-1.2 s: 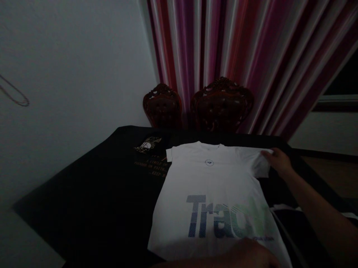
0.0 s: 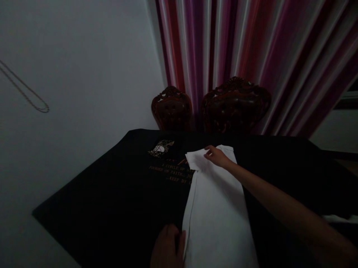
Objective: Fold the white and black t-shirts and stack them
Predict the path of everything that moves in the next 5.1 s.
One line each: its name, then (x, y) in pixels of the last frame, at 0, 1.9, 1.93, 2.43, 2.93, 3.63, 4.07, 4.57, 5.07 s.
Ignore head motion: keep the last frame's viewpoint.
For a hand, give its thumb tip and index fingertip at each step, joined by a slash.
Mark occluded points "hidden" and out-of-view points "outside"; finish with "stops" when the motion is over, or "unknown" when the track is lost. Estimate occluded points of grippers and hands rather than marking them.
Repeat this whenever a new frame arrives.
white t-shirt: (217, 208) (219, 209) (219, 209) (215, 202) (209, 192) (215, 196) (215, 198) stops
right hand: (205, 156)/(205, 151) (194, 163)/(193, 164) (195, 161)/(194, 163) (199, 173)/(204, 163) (201, 172)/(211, 162) (240, 152)/(240, 150) (222, 162)/(215, 155) (227, 164)/(221, 164) unknown

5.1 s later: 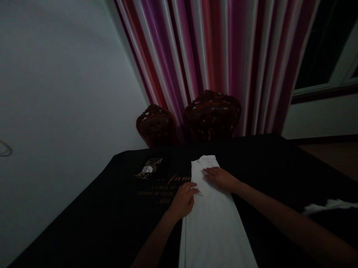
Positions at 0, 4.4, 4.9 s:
white t-shirt: (213, 214) (327, 211) (327, 211)
left hand: (191, 199)/(201, 195) (206, 193)/(204, 188) (169, 176)/(166, 175)

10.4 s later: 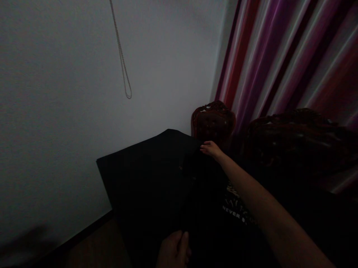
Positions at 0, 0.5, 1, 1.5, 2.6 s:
black t-shirt with graphic print: (215, 208) (220, 220) (220, 220) (217, 205) (225, 217)
left hand: (187, 234)/(189, 251) (181, 230)/(182, 229) (181, 260)/(179, 259) (194, 168)/(190, 168) (193, 166)/(189, 165)
right hand: (202, 146)/(204, 145) (229, 199)/(230, 189) (237, 204)/(243, 205) (229, 174)/(225, 170) (191, 218)/(202, 199)

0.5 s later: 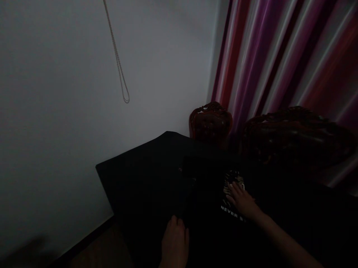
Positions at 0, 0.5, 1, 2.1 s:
black t-shirt with graphic print: (215, 212) (215, 212) (218, 203) (225, 214)
left hand: (184, 230)/(184, 229) (185, 259)/(183, 259) (194, 169)/(190, 168) (193, 167)/(189, 165)
right hand: (229, 197)/(230, 187) (238, 202)/(243, 202) (229, 172)/(224, 169) (193, 217)/(203, 199)

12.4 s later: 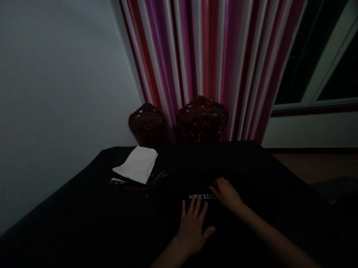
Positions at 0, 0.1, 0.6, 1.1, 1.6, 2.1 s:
black WE11DONE t-shirt: (210, 216) (210, 216) (210, 216) (206, 223) (180, 239) (169, 224)
left hand: (213, 227)/(207, 202) (216, 231)/(208, 204) (234, 245)/(227, 217) (245, 216)/(245, 208) (225, 263)/(230, 253) (148, 255)/(152, 248)
right hand: (212, 188)/(215, 186) (206, 180)/(208, 180) (251, 179)/(255, 177) (267, 189)/(268, 189) (197, 158)/(198, 152) (165, 181)/(167, 179)

